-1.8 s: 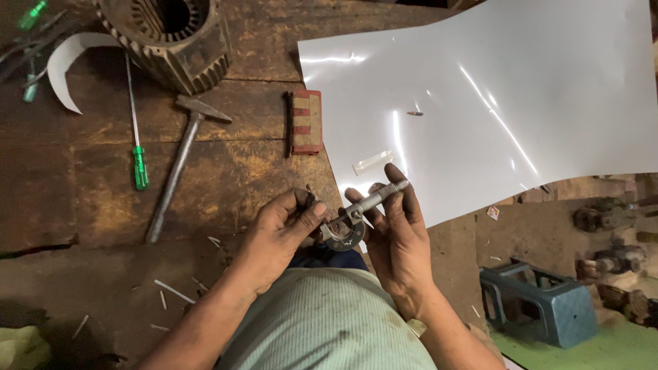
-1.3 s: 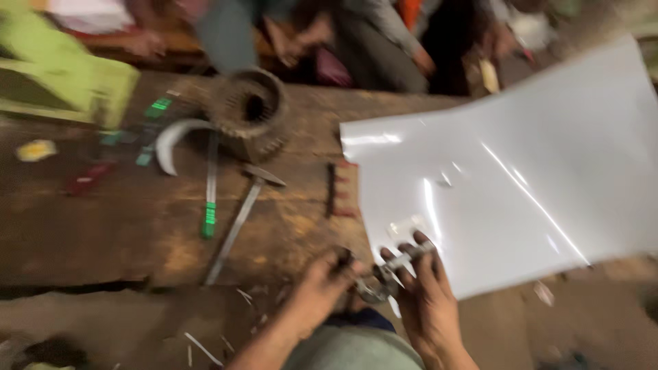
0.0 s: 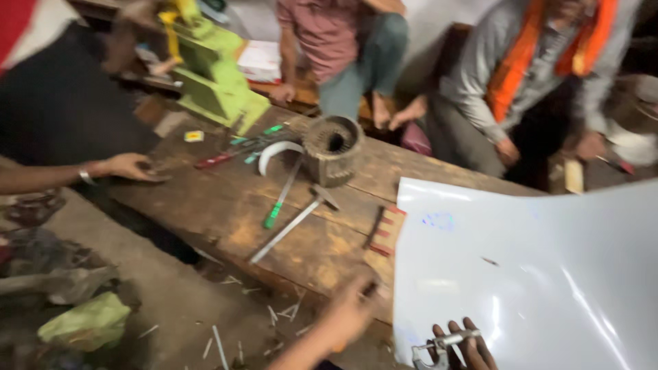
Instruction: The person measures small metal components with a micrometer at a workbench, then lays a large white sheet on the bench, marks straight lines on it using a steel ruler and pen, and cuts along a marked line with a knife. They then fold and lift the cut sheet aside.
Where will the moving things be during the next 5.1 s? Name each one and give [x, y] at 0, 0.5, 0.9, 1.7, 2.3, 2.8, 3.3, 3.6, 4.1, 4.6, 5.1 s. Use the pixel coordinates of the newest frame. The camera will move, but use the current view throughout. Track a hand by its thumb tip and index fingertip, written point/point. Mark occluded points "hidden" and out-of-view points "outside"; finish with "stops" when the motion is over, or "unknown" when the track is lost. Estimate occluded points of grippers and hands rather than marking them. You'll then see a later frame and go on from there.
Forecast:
metal micrometer: [440, 346] outside [446, 335] [435, 340] [380, 264] [374, 253] hidden hidden hidden hidden hidden
red and tan micrometer case: [387, 230] [387, 230] [387, 230] [392, 229] [371, 257] [374, 255] [360, 238] [338, 234] stops
large glossy white sheet: [524, 277] [524, 277] [524, 277] [524, 277] [524, 277] [524, 277] [524, 277] [549, 285] [564, 290] [589, 292] [574, 269]
short pencil stub: [490, 261] [490, 261] [490, 261] [490, 261] [490, 261] [490, 261] [490, 261] [490, 261] [495, 263] [449, 289] [435, 298]
small white template strip: [437, 285] [437, 285] [437, 285] [437, 285] [437, 285] [437, 285] [437, 285] [437, 285] [441, 282] [430, 262] [426, 195]
left hand: [380, 292]/[374, 283] [323, 244]/[320, 240] [437, 358]/[432, 322] [405, 247]/[384, 213] [367, 253]/[361, 238] [370, 258]/[363, 239] [368, 280]/[370, 251] [372, 280]/[375, 251] [419, 307]/[430, 283] [418, 286]/[418, 261] [425, 212]/[421, 191]
right hand: [473, 334]/[467, 323] [499, 364]/[492, 348] [493, 350]/[485, 320] [436, 347]/[438, 336] [380, 270]/[381, 262] [384, 271]/[390, 262] [430, 359]/[434, 355] [456, 344]/[461, 341] [496, 271]/[496, 255] [450, 293]/[450, 286] [436, 304]/[437, 296]

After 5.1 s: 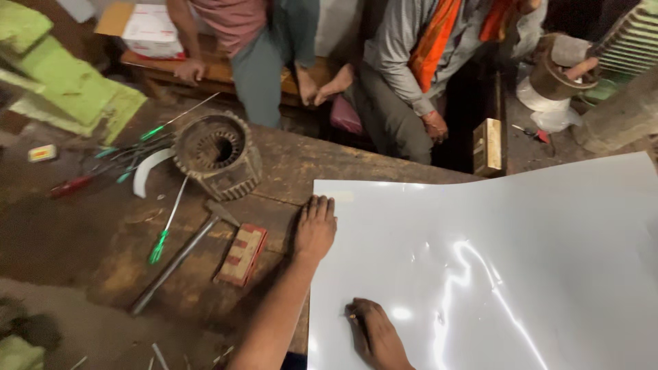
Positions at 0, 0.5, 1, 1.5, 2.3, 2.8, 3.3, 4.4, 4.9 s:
short pencil stub: [352, 314] [354, 317] [354, 317] [353, 318] [352, 317] hidden hidden [362, 200] [359, 189]
left hand: [339, 215]/[333, 191] [336, 206]/[334, 184] [336, 208]/[331, 185] [336, 210]/[332, 187] [338, 210]/[334, 187] [338, 200]/[336, 176] [336, 199]/[340, 175] [338, 207]/[350, 186] [341, 208]/[349, 190]
right hand: [354, 320]/[354, 311] [355, 320]/[357, 316] [354, 322]/[355, 316] [352, 322]/[353, 317] [354, 321]/[356, 316] [351, 303]/[355, 296] [347, 300]/[350, 295] [362, 201]/[366, 197] [360, 192]/[359, 187]

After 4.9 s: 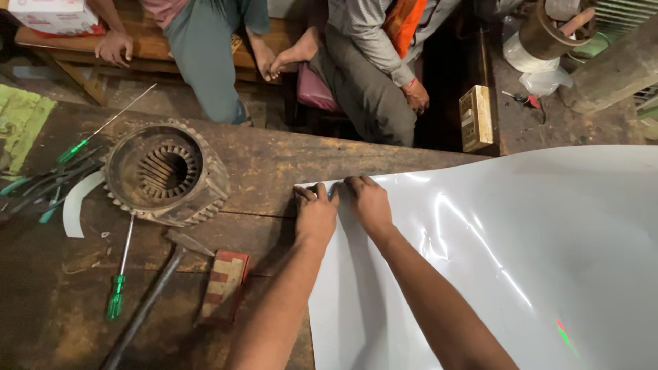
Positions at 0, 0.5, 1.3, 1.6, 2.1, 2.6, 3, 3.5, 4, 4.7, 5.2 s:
short pencil stub: [347, 184] [366, 229] [357, 329] [358, 327] [358, 326] [367, 271] [357, 259] [376, 328] stops
small white template strip: [327, 189] [325, 189] [333, 256] [332, 255] [332, 256] [333, 257] [338, 261] hidden hidden [329, 335] [331, 338]
left hand: [328, 205]/[334, 183] [326, 208]/[336, 182] [334, 286]/[326, 258] [334, 284]/[325, 257] [334, 286]/[324, 258] [337, 278]/[341, 249] [339, 276]/[342, 251] [332, 264]/[346, 236] outside/[330, 347] outside/[332, 340] outside/[331, 343]
right hand: [349, 188]/[347, 181] [369, 235]/[367, 229] [366, 334]/[365, 326] [367, 333]/[365, 325] [367, 332]/[365, 323] [370, 274]/[371, 264] [364, 263]/[356, 257] [381, 338]/[378, 327] stops

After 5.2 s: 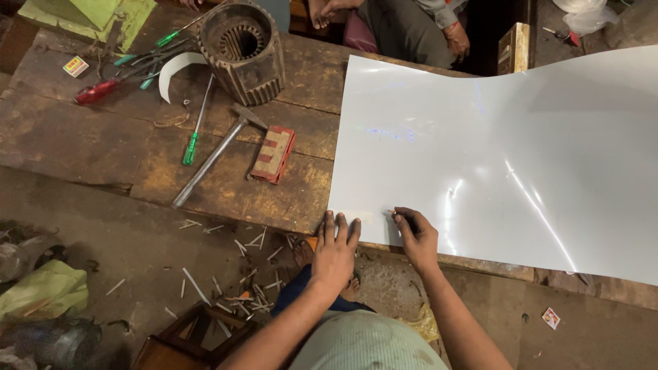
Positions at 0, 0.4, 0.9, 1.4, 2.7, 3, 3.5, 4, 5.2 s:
large glossy white sheet: [493, 164] [493, 164] [493, 164] [493, 164] [501, 168] [484, 161] [477, 128] [413, 114] [482, 155]
short pencil stub: [393, 213] [392, 212] [391, 213] [390, 215] [442, 251] hidden hidden hidden hidden
small white template strip: [355, 218] [352, 218] [352, 218] [357, 219] [305, 212] [278, 210] stops
steel ruler: hidden hidden hidden hidden hidden hidden [588, 244] [588, 244] [634, 199]
left hand: [347, 247]/[355, 219] [347, 246]/[354, 217] [348, 246]/[355, 218] [354, 242]/[366, 213] [317, 231]/[307, 200] [339, 226]/[360, 195] [328, 201]/[334, 190] [327, 224]/[352, 200] [351, 185]/[353, 163]
right hand: [398, 218]/[398, 211] [397, 217]/[397, 210] [396, 217]/[398, 210] [396, 221]/[396, 213] [443, 257]/[448, 248] [527, 254]/[535, 255] [521, 212]/[528, 206] [547, 248]/[570, 252] unknown

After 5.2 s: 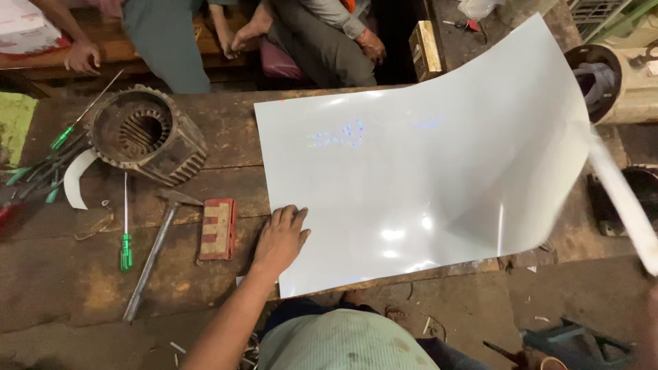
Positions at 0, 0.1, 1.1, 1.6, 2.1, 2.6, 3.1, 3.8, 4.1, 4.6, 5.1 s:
short pencil stub: hidden hidden hidden hidden hidden hidden hidden [345, 256] [338, 253] [325, 251] [327, 241]
steel ruler: [563, 197] [565, 195] [309, 230] [315, 232] stops
left hand: [309, 232]/[304, 209] [309, 231]/[303, 209] [319, 235]/[305, 196] [318, 241]/[303, 197] [319, 253]/[303, 198] [319, 263]/[303, 199] stops

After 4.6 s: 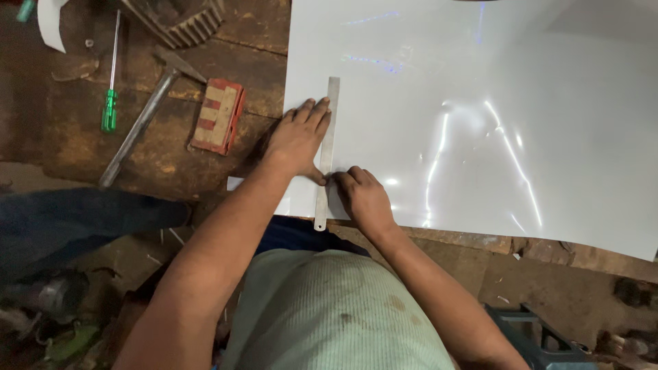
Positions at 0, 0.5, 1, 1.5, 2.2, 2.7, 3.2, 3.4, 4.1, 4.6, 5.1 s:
short pencil stub: [332, 177] [337, 166] [341, 126] [362, 132] hidden hidden hidden hidden [337, 114] [339, 65] [367, 154]
steel ruler: [327, 154] [328, 155] [328, 155] [328, 155] [329, 92] [328, 84] [329, 82] [329, 83] [331, 83] [332, 86] [280, 58]
left hand: [320, 184]/[326, 110] [318, 185]/[328, 115] [317, 185]/[328, 117] [322, 185]/[332, 107] [326, 117]/[328, 34] [324, 115]/[324, 30] [324, 116]/[324, 32] [324, 115]/[324, 31] [325, 117]/[327, 35] [325, 116]/[327, 42] [253, 141]/[257, 123]
right hand: [344, 191]/[340, 180] [344, 177]/[342, 167] [345, 136]/[346, 130] [361, 141]/[363, 134] [339, 177]/[336, 171] [333, 179]/[333, 173] [332, 179]/[332, 172] [335, 179]/[334, 174] [341, 123]/[339, 108] [336, 71]/[337, 70] [371, 160]/[372, 152]

